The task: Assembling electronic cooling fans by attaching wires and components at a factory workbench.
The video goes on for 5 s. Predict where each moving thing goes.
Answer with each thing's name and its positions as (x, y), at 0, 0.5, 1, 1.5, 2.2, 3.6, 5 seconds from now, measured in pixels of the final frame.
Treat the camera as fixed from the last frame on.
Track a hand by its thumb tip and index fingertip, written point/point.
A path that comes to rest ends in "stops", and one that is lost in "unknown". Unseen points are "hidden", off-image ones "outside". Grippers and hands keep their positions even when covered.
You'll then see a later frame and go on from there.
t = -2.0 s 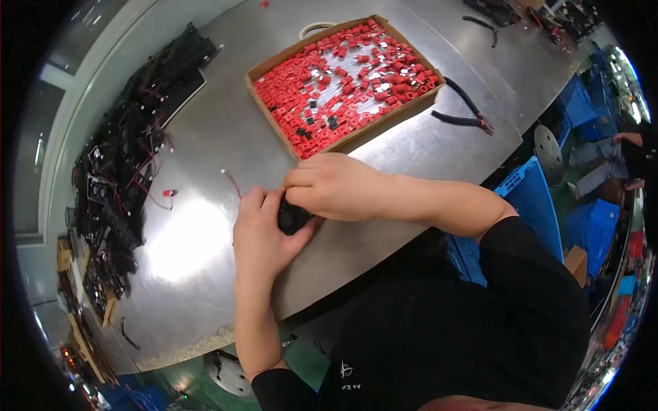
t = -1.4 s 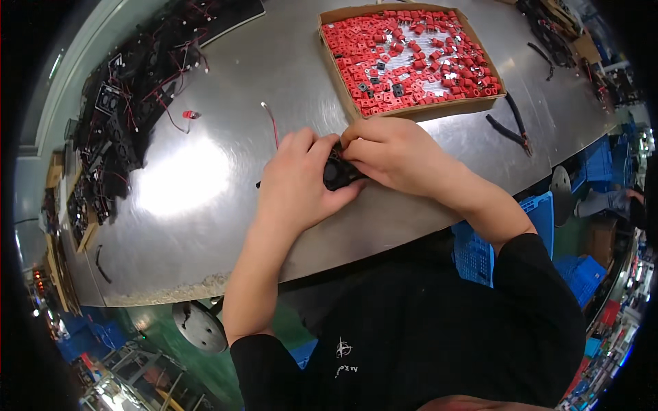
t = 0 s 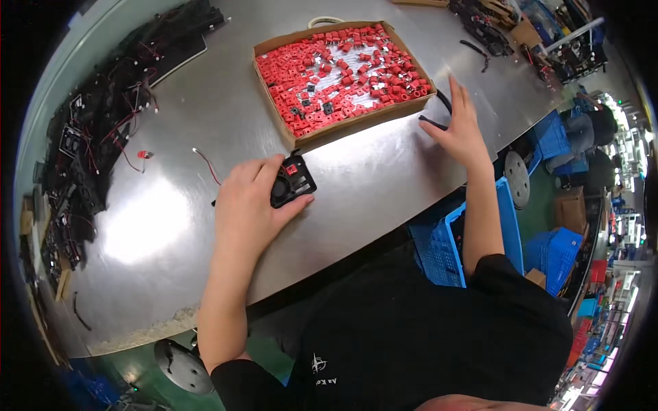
black fan assembly with red wires: (283, 186) (301, 182) (312, 186) (313, 188) (309, 187) (311, 187) (317, 191)
black-handled cutting pliers: (442, 115) (451, 143) (320, 156) (298, 166) (350, 124) (353, 158) (353, 173)
left hand: (302, 198)/(276, 159) (324, 197)/(296, 158) (328, 200)/(301, 164) (327, 201)/(301, 165) (321, 205)/(288, 168) (328, 207)/(290, 173) (332, 207)/(294, 175)
right hand: (422, 124)/(436, 87) (503, 108)/(433, 77) (405, 135)/(299, 82) (362, 137)/(279, 107) (404, 76)/(341, 143) (464, 159)/(332, 127) (448, 178)/(325, 158)

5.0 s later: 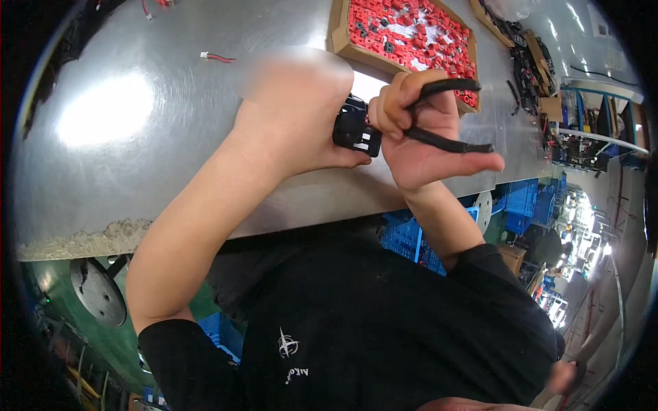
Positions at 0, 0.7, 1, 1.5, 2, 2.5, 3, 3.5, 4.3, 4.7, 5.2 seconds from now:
black fan assembly with red wires: (347, 125) (345, 117) (350, 116) (353, 119) (350, 114) (338, 114) (338, 114) (335, 115) (343, 114) (346, 125) (354, 124)
black-handled cutting pliers: (423, 125) (421, 86) (441, 125) (421, 121) (468, 121) (454, 134) (427, 106) (420, 104) (436, 115) (468, 144) (400, 158)
left hand: (353, 151)/(331, 96) (351, 145)/(334, 92) (357, 143)/(329, 94) (354, 145)/(332, 96) (357, 141)/(329, 92) (352, 145)/(320, 94) (353, 143)/(319, 91) (350, 141)/(318, 92) (340, 139)/(322, 95) (343, 149)/(329, 102) (336, 150)/(334, 91)
right hand: (520, 179)/(407, 93) (520, 87)/(398, 69) (523, 191)/(456, 83) (507, 198)/(418, 86) (536, 165)/(467, 74) (498, 158)/(443, 86) (522, 123)/(396, 54) (509, 148)/(399, 70) (507, 164)/(431, 74) (527, 206)/(472, 93) (367, 155)/(391, 110)

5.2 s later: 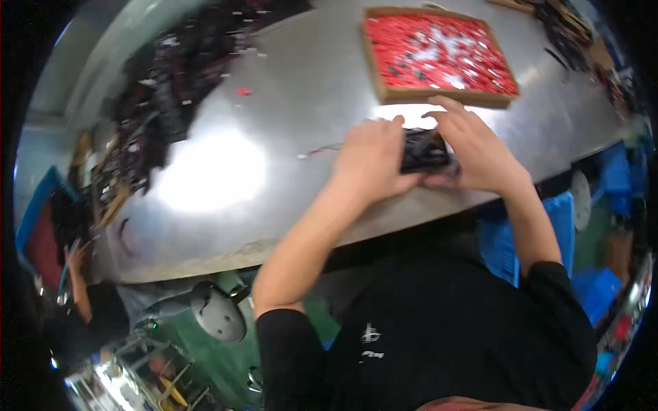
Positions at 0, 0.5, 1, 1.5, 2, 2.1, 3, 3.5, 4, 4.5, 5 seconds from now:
black fan assembly with red wires: (415, 150) (547, 189) (535, 259) hidden hidden hidden hidden hidden hidden hidden hidden
black-handled cutting pliers: (451, 166) (504, 153) (537, 144) (558, 139) (539, 113) stops
black fan assembly with red wires: hidden hidden (160, 127) (168, 96) (380, 113) (375, 114) (338, 128) (333, 131) (323, 131) (323, 137) (317, 123)
small red connector: hidden hidden hidden hidden hidden (433, 48) (371, 130) (391, 125) (376, 134) (370, 138) (369, 135)
left hand: (411, 173)/(395, 129) (350, 117)/(336, 86) (165, 128)/(152, 132) (158, 113)/(165, 102) (343, 111)/(353, 104) (340, 115)/(348, 102) (315, 123)/(350, 117) (329, 122)/(341, 112) (323, 115)/(309, 86) (309, 118)/(308, 104) (325, 117)/(275, 78)
right hand: (430, 172)/(434, 132) (562, 222)/(559, 192) (535, 255)/(541, 254) (547, 141)/(563, 128) (450, 70)/(441, 57) (439, 64)/(435, 55) (381, 133)/(365, 119) (389, 139)/(344, 84) (372, 147)/(337, 84) (371, 146)/(338, 110) (367, 130)/(345, 116)

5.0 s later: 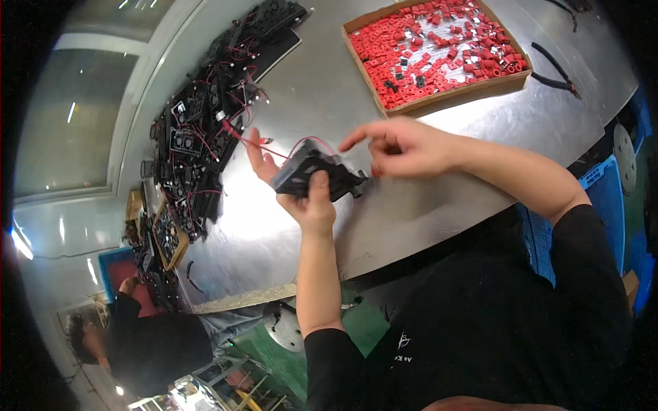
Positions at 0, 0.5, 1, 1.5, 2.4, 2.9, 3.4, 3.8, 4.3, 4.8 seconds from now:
black fan assembly with red wires: (321, 172) (346, 162) (312, 172) (354, 168) (363, 184) (366, 207) (439, 167) (435, 171) (418, 168) (419, 158)
small red connector: (378, 163) (375, 162) (372, 161) (365, 133) (364, 149) hidden hidden hidden hidden (424, 149)
left hand: (324, 168)/(274, 139) (252, 218)/(214, 167) (278, 177)/(309, 127) (321, 158)/(359, 133) (341, 166)/(346, 122) (375, 192)/(360, 151) (441, 174)/(446, 143) (448, 178)/(444, 141) (430, 183)/(432, 139) (419, 160)/(411, 134)
right hand: (371, 163)/(349, 153) (372, 174)/(359, 167) (368, 157)/(347, 147) (371, 143)/(366, 128) (375, 158)/(369, 148) (384, 189)/(376, 182) (497, 172)/(485, 148) (510, 139)/(496, 125) (457, 102)/(435, 83) (435, 184)/(411, 121)

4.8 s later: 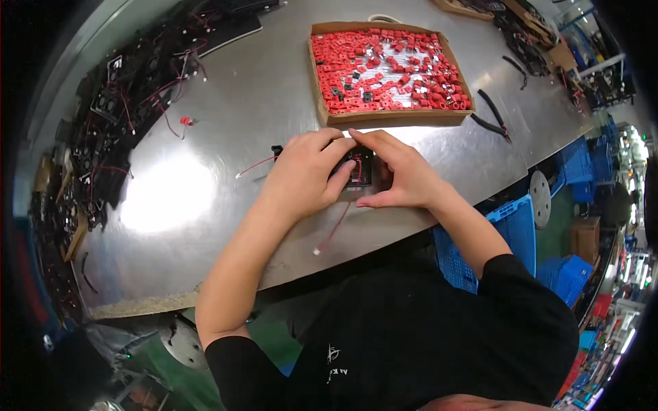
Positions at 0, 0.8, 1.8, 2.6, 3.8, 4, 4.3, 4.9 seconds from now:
black fan assembly with red wires: (352, 166) (359, 166) (337, 169) (342, 162) (347, 159) stops
left hand: (351, 168)/(349, 142) (346, 170)/(353, 159) (327, 145)/(327, 139) (350, 183)/(345, 132) (351, 181)/(349, 131) stops
right hand: (362, 195)/(352, 129) (357, 193)/(352, 129) (355, 198)/(351, 117) (365, 189)/(355, 121) (380, 157)/(373, 146) (376, 158)/(371, 147) (376, 155)/(373, 149) (377, 154)/(376, 147)

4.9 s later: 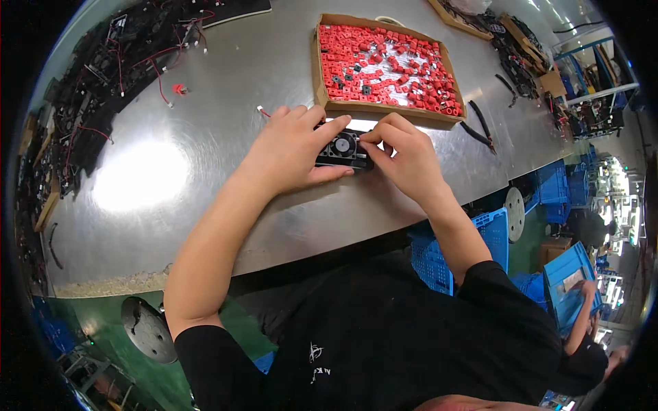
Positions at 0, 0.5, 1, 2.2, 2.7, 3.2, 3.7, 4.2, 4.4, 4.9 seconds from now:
black-handled cutting pliers: (481, 133) (481, 133) (481, 133) (481, 133) (481, 133) (481, 133) (481, 133) (478, 129) (483, 127) (431, 115)
left hand: (341, 171)/(345, 119) (342, 171)/(347, 121) (342, 171)/(348, 121) (346, 169)/(345, 121) (348, 171)/(346, 119) (347, 173)/(346, 122) (354, 169)/(350, 122) (353, 164)/(342, 123) stops
right hand: (369, 146)/(369, 140) (372, 154)/(365, 142) (374, 152)/(365, 139) (375, 148)/(372, 140) (371, 148)/(368, 140) (377, 155)/(371, 142) (375, 164)/(366, 137) (465, 129)/(488, 106) (468, 127)/(487, 112) (521, 110)/(421, 84)

